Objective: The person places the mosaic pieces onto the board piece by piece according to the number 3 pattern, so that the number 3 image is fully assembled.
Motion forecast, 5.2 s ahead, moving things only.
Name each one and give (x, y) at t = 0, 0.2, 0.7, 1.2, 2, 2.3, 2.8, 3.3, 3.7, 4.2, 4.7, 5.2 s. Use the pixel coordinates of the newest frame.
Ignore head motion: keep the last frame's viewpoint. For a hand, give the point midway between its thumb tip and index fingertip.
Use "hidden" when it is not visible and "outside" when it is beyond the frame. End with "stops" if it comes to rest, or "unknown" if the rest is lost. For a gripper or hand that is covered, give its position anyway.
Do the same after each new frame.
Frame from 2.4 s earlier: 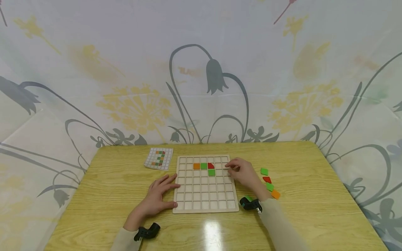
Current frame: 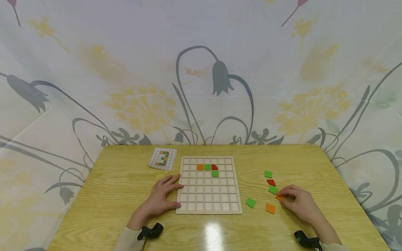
orange square tile: (280, 197) (280, 197) (280, 196) (268, 193) (243, 186) (233, 184) (221, 182) (217, 182) stops
right hand: (278, 198) (279, 197) (278, 195) (266, 193) (242, 186) (232, 185) (222, 182) (218, 183) stops

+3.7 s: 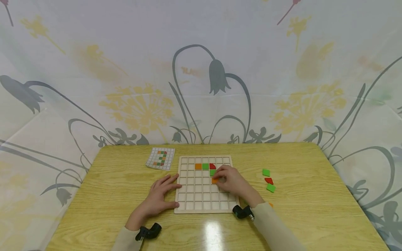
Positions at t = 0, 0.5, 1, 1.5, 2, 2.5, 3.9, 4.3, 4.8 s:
right hand: (216, 181) (218, 182) (217, 181) (217, 181) (217, 181) (220, 178) (247, 196) (247, 198) (246, 200)

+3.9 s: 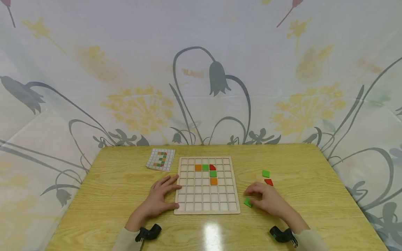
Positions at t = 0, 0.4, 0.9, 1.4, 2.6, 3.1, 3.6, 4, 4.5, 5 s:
green square tile: (248, 202) (248, 201) (249, 202) (249, 202) (250, 197) (250, 193) (241, 187) (232, 184) (221, 183) (211, 182)
right hand: (247, 197) (247, 199) (246, 201) (247, 203) (250, 198) (249, 194) (240, 189) (232, 185) (221, 184) (211, 183)

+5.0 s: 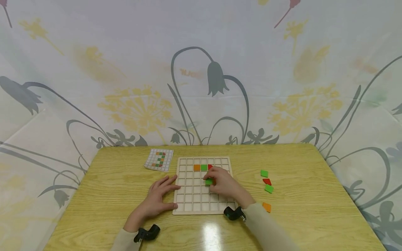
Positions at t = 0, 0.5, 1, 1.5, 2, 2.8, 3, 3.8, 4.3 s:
right hand: (210, 183) (207, 183) (207, 182) (208, 182) (208, 182) (208, 181) (210, 180) (248, 172) (263, 173)

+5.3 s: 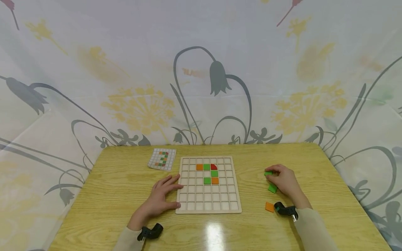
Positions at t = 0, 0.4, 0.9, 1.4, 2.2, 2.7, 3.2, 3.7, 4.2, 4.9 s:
green square tile: (268, 174) (269, 173) (265, 174) (255, 178) (227, 188) (220, 188) (216, 188) stops
right hand: (266, 173) (266, 172) (262, 174) (253, 176) (226, 189) (218, 189) stops

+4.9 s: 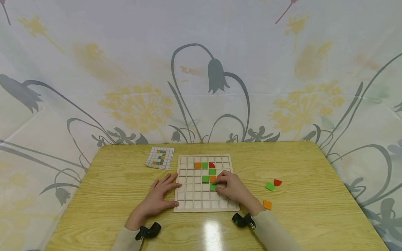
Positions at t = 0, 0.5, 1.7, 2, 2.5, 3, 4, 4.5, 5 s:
right hand: (216, 187) (215, 187) (215, 185) (226, 178) (255, 174) (278, 180) (277, 183) stops

